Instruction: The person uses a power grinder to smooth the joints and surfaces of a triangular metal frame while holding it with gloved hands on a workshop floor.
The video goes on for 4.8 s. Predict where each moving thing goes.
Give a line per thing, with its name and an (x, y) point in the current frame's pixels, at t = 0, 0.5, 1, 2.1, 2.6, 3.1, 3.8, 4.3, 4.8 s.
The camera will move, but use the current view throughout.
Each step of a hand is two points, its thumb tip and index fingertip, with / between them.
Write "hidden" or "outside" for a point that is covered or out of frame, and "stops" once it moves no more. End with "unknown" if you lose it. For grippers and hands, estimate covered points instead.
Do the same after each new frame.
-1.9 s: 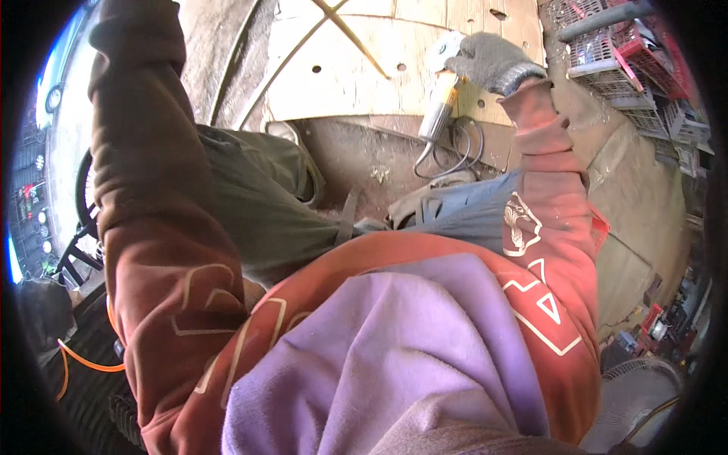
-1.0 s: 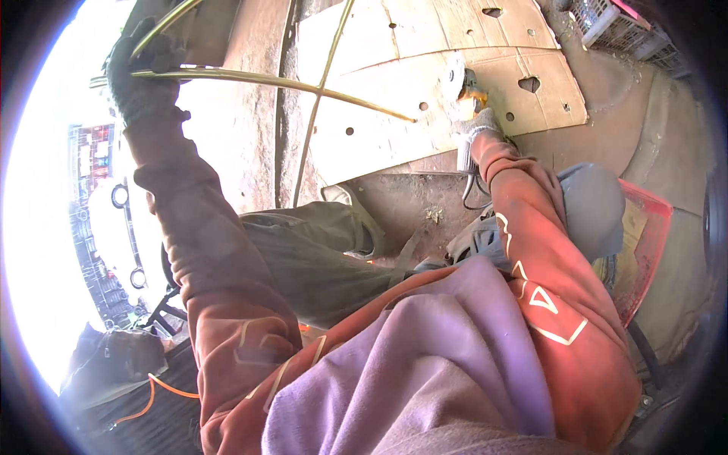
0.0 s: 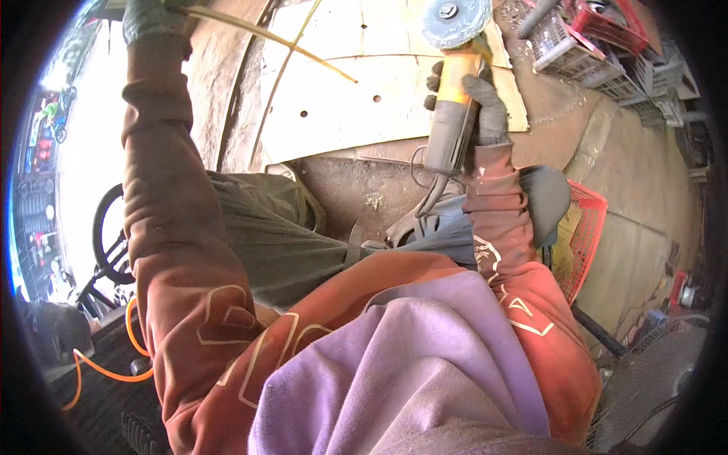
yellow and gray angle grinder: (457, 89) (461, 98) (475, 89) (454, 103) (404, 112) (378, 110) (347, 108) (359, 104) (359, 101)
triangular brass-colored tube frame: (293, 47) (299, 44) (307, 33) (348, 22) (329, 30) (323, 35) (309, 41) (320, 35) (308, 42)
right hand: (472, 77)/(448, 59) (486, 69)/(453, 65) (480, 70)/(451, 69) (503, 70)/(439, 61) (423, 78)/(397, 88) (371, 80)/(371, 80) (352, 78)/(347, 84) (356, 81)/(357, 85) (358, 76)/(356, 80)

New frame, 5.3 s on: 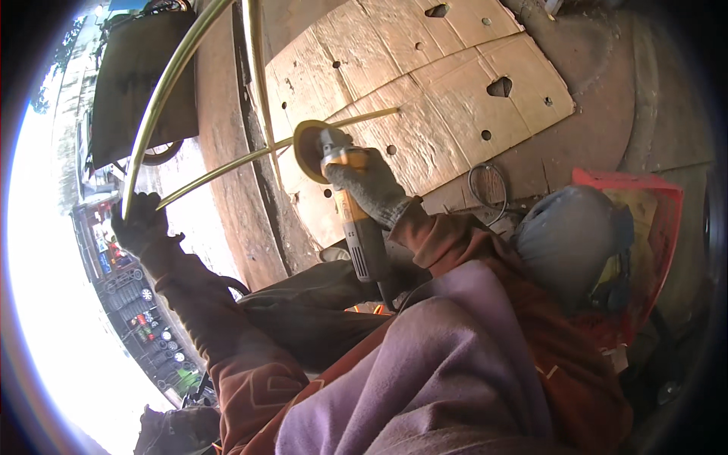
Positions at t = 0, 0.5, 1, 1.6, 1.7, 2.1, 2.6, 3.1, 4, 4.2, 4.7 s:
yellow and gray angle grinder: (349, 196) (355, 192) (373, 180) (389, 174) (347, 195) (378, 171) (363, 190) (366, 193) (362, 209) (405, 182) (389, 191)
triangular brass-colored tube frame: (272, 148) (276, 141) (275, 142) (280, 137) (282, 133) (283, 119) (276, 141) (277, 149) (285, 153) stops
left hand: (117, 202)/(128, 201) (125, 197)/(135, 198) (130, 195)/(134, 189) (125, 190)/(133, 180) (123, 182)/(131, 173) (122, 157)/(128, 154) (125, 187)/(128, 183) (125, 199)/(121, 185) (112, 194)/(119, 176) (107, 207)/(115, 184) (105, 218)/(115, 202)
right hand: (335, 167)/(344, 161) (341, 161)/(344, 158) (358, 148)/(360, 146) (373, 140)/(372, 141) (329, 162)/(331, 159) (365, 138)/(362, 139) (352, 156)/(353, 152) (356, 158)/(355, 154) (349, 174)/(349, 170) (389, 151)/(386, 148) (375, 157)/(370, 157)

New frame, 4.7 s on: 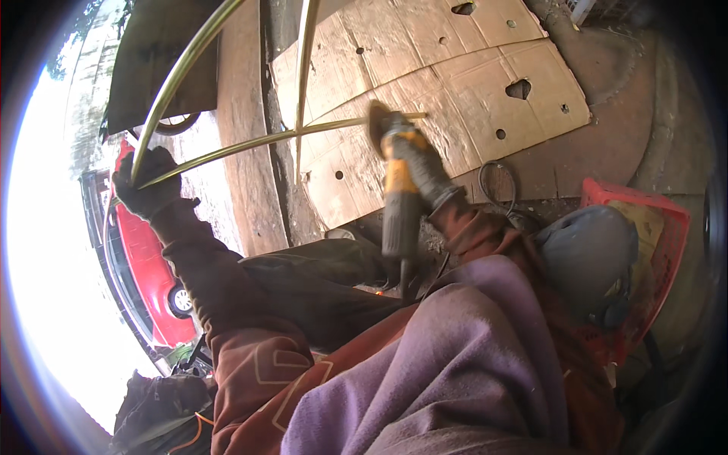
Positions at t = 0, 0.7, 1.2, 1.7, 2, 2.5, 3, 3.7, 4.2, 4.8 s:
yellow and gray angle grinder: (399, 176) (405, 179) (422, 169) (448, 144) (543, 132) (490, 152) (412, 187) (381, 192) (409, 179) (406, 175)
triangular brass-colored tube frame: (299, 132) (299, 128) (307, 121) (307, 78) (279, 160) (327, 128) (311, 127) stops
left hand: (118, 179)/(129, 164) (145, 161)/(150, 148) (140, 160)/(147, 137) (213, 163)/(226, 153) (143, 176)/(154, 139) (93, 171)/(138, 127) (126, 180)/(156, 147) (135, 182)/(152, 172) (140, 184)/(154, 182) (147, 171)/(155, 156)
right hand: (389, 142)/(384, 143) (395, 143)/(394, 140) (413, 134)/(410, 137) (450, 99)/(430, 107) (576, 80)/(527, 75) (508, 97)/(469, 103) (389, 156)/(389, 144) (367, 160)/(368, 152) (396, 146)/(392, 145) (396, 138)/(393, 132)

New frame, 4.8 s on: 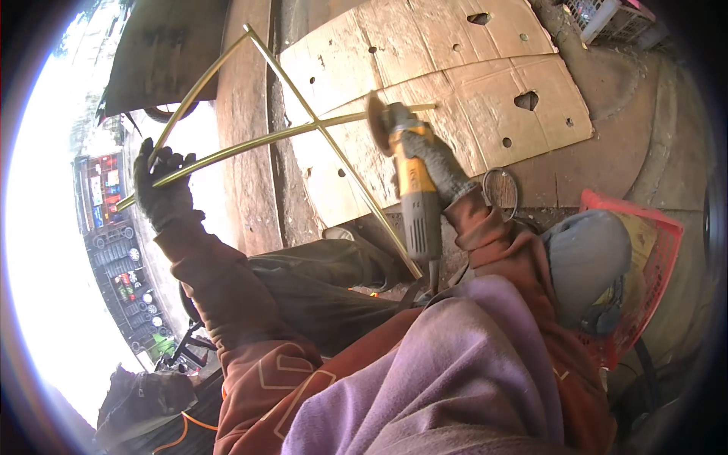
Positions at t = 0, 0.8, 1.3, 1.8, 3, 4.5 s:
yellow and gray angle grinder: (414, 176) (430, 169) (409, 183) (420, 176) (429, 170) (383, 173)
triangular brass-colored tube frame: (317, 124) (319, 121) (319, 121) (321, 122) (322, 112) (317, 91)
left hand: (142, 154)/(151, 140) (134, 155)/(142, 142) (134, 157)/(149, 146) (133, 156)/(147, 148) (129, 148)/(145, 154) (134, 109)/(152, 126)
right hand: (408, 138)/(402, 132) (422, 132)/(417, 129) (399, 142)/(396, 138) (407, 145)/(405, 144) (409, 143)/(410, 136) (371, 138)/(379, 128)

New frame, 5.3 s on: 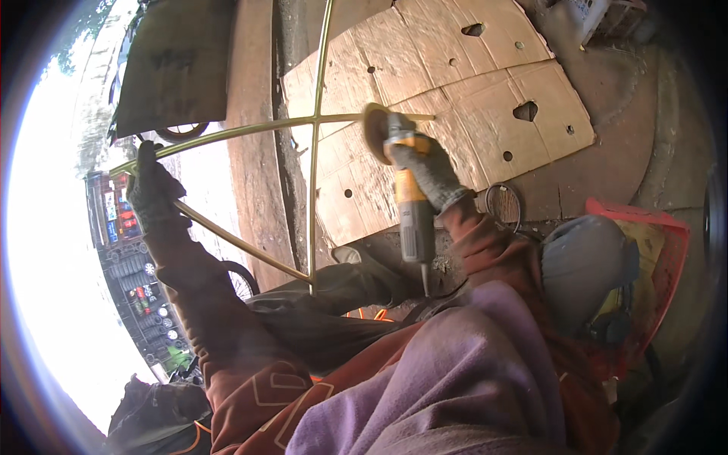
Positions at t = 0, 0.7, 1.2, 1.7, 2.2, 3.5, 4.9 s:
yellow and gray angle grinder: (409, 182) (417, 182) (431, 182) (420, 185) (403, 195) (407, 200) (438, 185)
triangular brass-colored tube frame: (316, 119) (308, 121) (310, 129) (312, 139) (316, 141) (316, 133) (324, 125)
left hand: (150, 139)/(159, 160) (149, 139)/(155, 152) (142, 161)/(146, 150) (130, 166)/(146, 147) (122, 173)/(139, 142) (149, 157)/(156, 161) (145, 134)/(147, 126)
right hand: (391, 151)/(391, 143) (404, 148)/(402, 147) (417, 147)/(418, 148) (408, 153)/(408, 152) (393, 160)/(394, 155) (392, 165)/(391, 158) (425, 150)/(422, 150)

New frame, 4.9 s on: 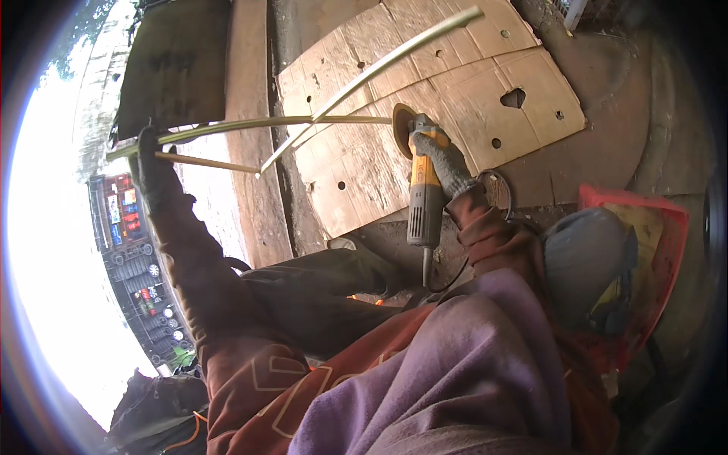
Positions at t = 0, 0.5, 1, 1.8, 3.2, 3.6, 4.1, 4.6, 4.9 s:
yellow and gray angle grinder: (425, 173) (416, 189) (398, 205) (409, 204) (409, 198) (402, 204) (410, 202) (426, 193) (415, 194)
triangular brass-colored tube frame: (314, 119) (310, 135) (315, 144) (318, 149) (317, 143) (324, 138) (318, 143) (317, 137) (320, 136)
left hand: (144, 134)/(146, 126) (157, 152)/(153, 140) (157, 166)/(151, 148) (112, 202)/(130, 159) (147, 190)/(144, 156) (152, 189)/(147, 155) (156, 182)/(151, 155) (165, 161)/(161, 151) (160, 159)/(156, 145)
right hand: (411, 139)/(409, 140) (402, 157)/(402, 152) (383, 167)/(383, 161) (390, 168)/(389, 165) (388, 161)/(389, 156) (381, 169)/(380, 162) (388, 167)/(388, 165) (401, 169)/(405, 162) (391, 171)/(396, 157)

